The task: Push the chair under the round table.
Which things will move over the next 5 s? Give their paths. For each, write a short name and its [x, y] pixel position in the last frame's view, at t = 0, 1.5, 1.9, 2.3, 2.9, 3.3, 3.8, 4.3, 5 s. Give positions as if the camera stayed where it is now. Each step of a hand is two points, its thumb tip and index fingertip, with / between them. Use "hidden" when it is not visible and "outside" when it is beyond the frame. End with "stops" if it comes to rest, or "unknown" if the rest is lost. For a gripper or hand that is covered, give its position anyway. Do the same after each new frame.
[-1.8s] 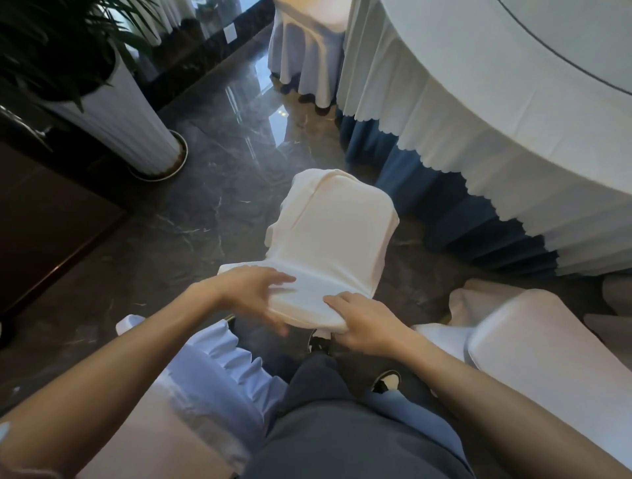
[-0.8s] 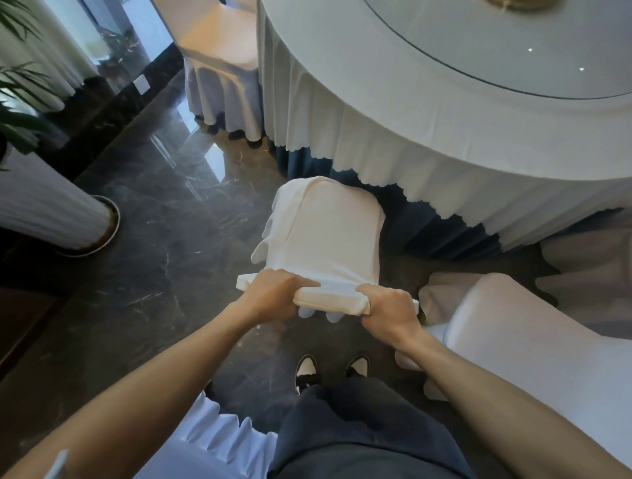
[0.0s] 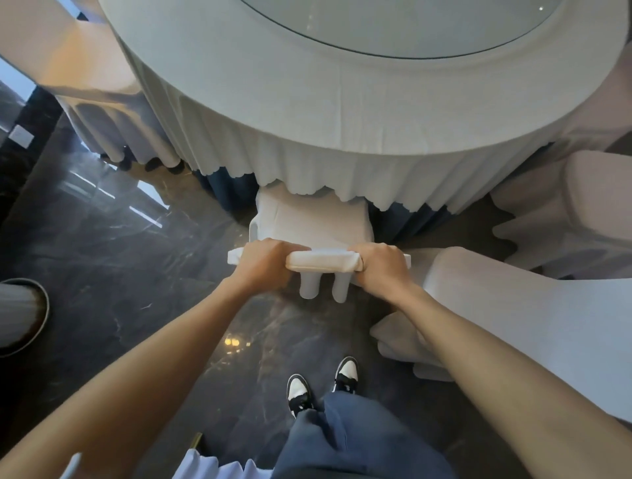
white covered banquet chair: [316, 242] [326, 249] [283, 224] stops
white covered banquet chair: [513, 321] [513, 321] [513, 321] [513, 321] [513, 321] [568, 341] [514, 317] [494, 309] [503, 347]
left hand: [288, 264]/[311, 254] [399, 262]/[402, 239] [619, 325]/[613, 286] outside outside outside outside outside outside
right hand: [354, 273]/[352, 265] [447, 290]/[439, 255] outside outside outside outside outside outside outside

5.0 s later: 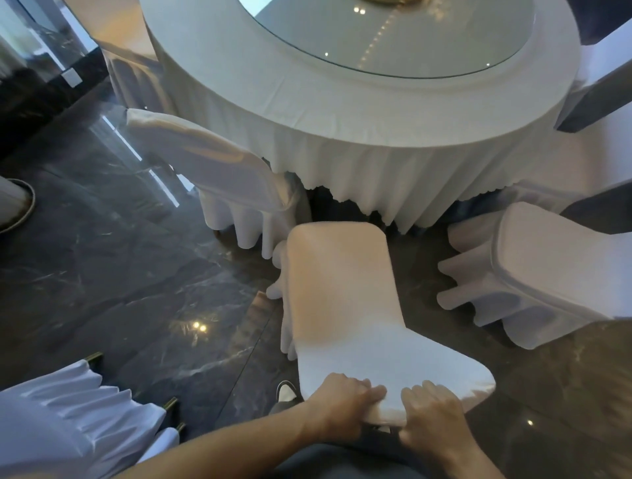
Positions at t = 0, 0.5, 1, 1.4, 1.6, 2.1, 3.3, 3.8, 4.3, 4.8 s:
white covered banquet chair: [355, 326] [365, 341] [358, 283] [363, 251] [362, 236] [363, 204] [334, 198] [321, 196] [302, 197] [299, 197]
left hand: [357, 413]/[376, 391] [352, 429]/[377, 409] [344, 333]/[369, 320] [338, 273]/[359, 268] [335, 245]/[357, 241] [320, 194]/[336, 189] [208, 146]/[217, 151] [202, 148]/[214, 153] [182, 147]/[190, 153] [186, 153]/[190, 154]
right hand: [421, 432]/[417, 421] [411, 443]/[409, 440] [385, 351]/[391, 343] [370, 281]/[374, 274] [372, 254]/[372, 247] [357, 198]/[358, 196] [327, 196]/[325, 184] [299, 188]/[297, 184] [286, 193]/[282, 189] [272, 194]/[274, 186]

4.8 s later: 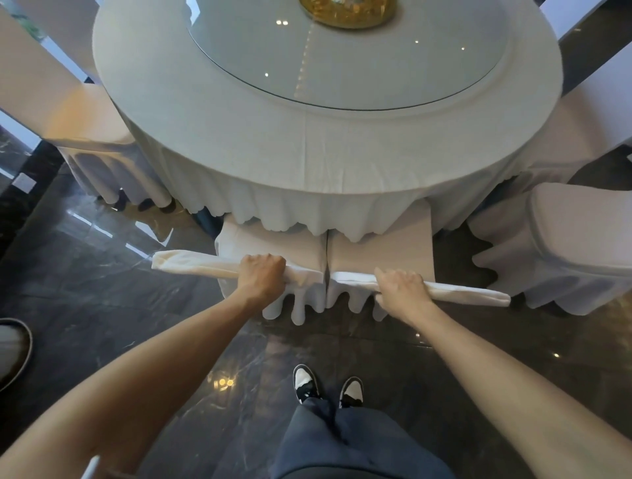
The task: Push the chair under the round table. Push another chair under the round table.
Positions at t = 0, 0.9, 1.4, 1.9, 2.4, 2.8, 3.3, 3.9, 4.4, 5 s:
white covered banquet chair: [262, 265] [261, 266] [260, 267] [262, 267] [377, 271] stops
white covered banquet chair: [385, 272] [378, 270] [377, 270] [381, 269] [387, 269] [389, 267] [422, 265] [422, 265] hidden hidden
left hand: [273, 276]/[276, 275] [268, 271]/[274, 273] [268, 269]/[272, 270] [275, 274]/[277, 271] [335, 288]/[346, 275] [344, 283]/[345, 282] [436, 271]/[436, 259] outside outside outside
right hand: [382, 292]/[381, 282] [371, 287]/[366, 278] [374, 289]/[366, 280] [375, 290]/[368, 278] [415, 309]/[409, 292] [417, 301]/[415, 289] [466, 293]/[465, 286] outside outside outside

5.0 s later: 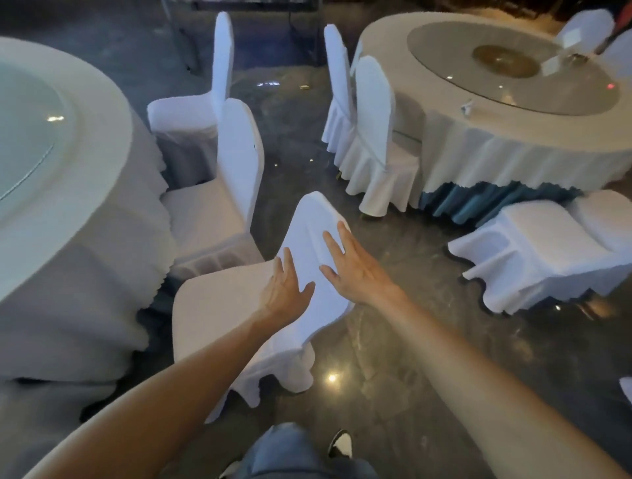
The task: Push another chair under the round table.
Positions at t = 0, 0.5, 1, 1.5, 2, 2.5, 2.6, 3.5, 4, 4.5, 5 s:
white covered banquet chair: [272, 306] [275, 300] [279, 300] [270, 310] [244, 310] [214, 304] [209, 301] [187, 276] [181, 269] [187, 260] [187, 260]
white covered banquet chair: [222, 202] [222, 202] [222, 202] [222, 202] [222, 202] [222, 202] [222, 202] [222, 202] [222, 202] [222, 202] [216, 186]
left hand: [322, 275]/[296, 245] [359, 259]/[328, 250] [356, 263]/[329, 253] [344, 266]/[321, 255] [312, 268]/[288, 259] [265, 268]/[243, 255] [262, 263]/[240, 251] [221, 236]/[204, 223] [221, 212]/[204, 211] [252, 131]/[225, 130] [249, 133]/[235, 133]
right hand: [321, 263]/[330, 227] [351, 251]/[333, 234] [343, 224]/[332, 228] [337, 227]/[326, 229] [304, 229]/[293, 233] [258, 225]/[252, 227] [254, 222]/[248, 224] [222, 202]/[216, 201] [226, 179]/[206, 179] [254, 117]/[230, 108] [247, 113]/[232, 113]

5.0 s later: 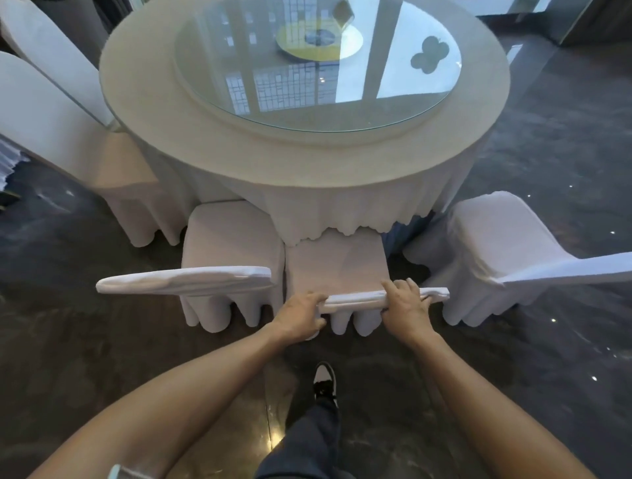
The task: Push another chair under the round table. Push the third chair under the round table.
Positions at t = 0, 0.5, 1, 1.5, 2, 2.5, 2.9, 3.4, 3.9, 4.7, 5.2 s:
white covered banquet chair: [222, 267] [222, 267] [222, 267] [227, 266] [226, 268] [227, 269] [228, 268] [233, 266] [250, 264] stops
white covered banquet chair: [344, 284] [345, 272] [345, 268] [346, 271] [345, 262] [346, 261] [348, 265] [348, 264] [347, 263] [352, 260] [352, 260]
left hand: [324, 320]/[327, 296] [329, 279]/[339, 266] [327, 277]/[327, 263] [219, 280]/[219, 266] [216, 276]/[219, 272] [223, 273]/[221, 270] [232, 272]/[228, 270] [240, 269]/[237, 268] [339, 253]/[334, 238] [528, 226]/[519, 211] outside
right hand: [390, 315]/[382, 288] [388, 276]/[382, 263] [390, 273]/[385, 259] [355, 274]/[352, 266] [354, 255]/[351, 254] [357, 255]/[352, 252] [365, 255]/[360, 252] [367, 253]/[366, 250] [381, 253]/[377, 249] [563, 222]/[552, 203] outside

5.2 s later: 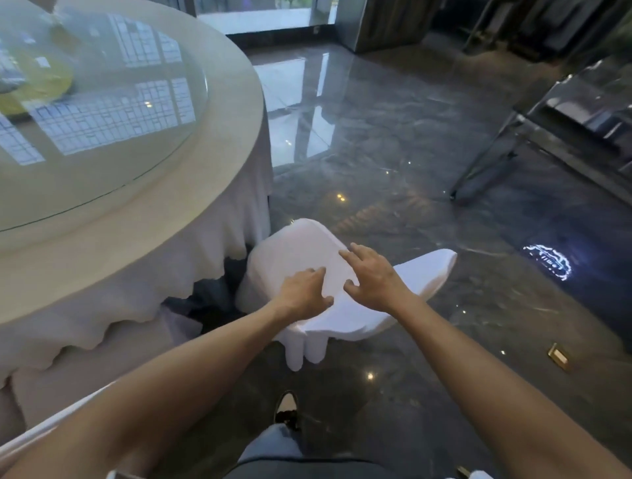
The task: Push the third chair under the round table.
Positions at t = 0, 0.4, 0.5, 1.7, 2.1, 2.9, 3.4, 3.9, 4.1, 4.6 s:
white covered banquet chair: [331, 286] [335, 287] [332, 286] [262, 286] [239, 290] [238, 286] [234, 285] [241, 288] stops
left hand: [336, 292]/[328, 265] [394, 323]/[377, 294] [401, 325]/[384, 301] [278, 312]/[281, 308] [218, 307]/[220, 303] [210, 301]/[211, 286] [207, 303]/[215, 283] [210, 308]/[214, 291] [205, 303]/[208, 290] [206, 302]/[215, 279]
right hand: [347, 282]/[344, 251] [421, 308]/[396, 280] [432, 304]/[409, 280] [334, 275]/[322, 275] [278, 273]/[268, 272] [265, 268]/[251, 260] [266, 267]/[260, 268] [266, 266]/[263, 265] [259, 265]/[258, 263] [261, 268]/[260, 265]

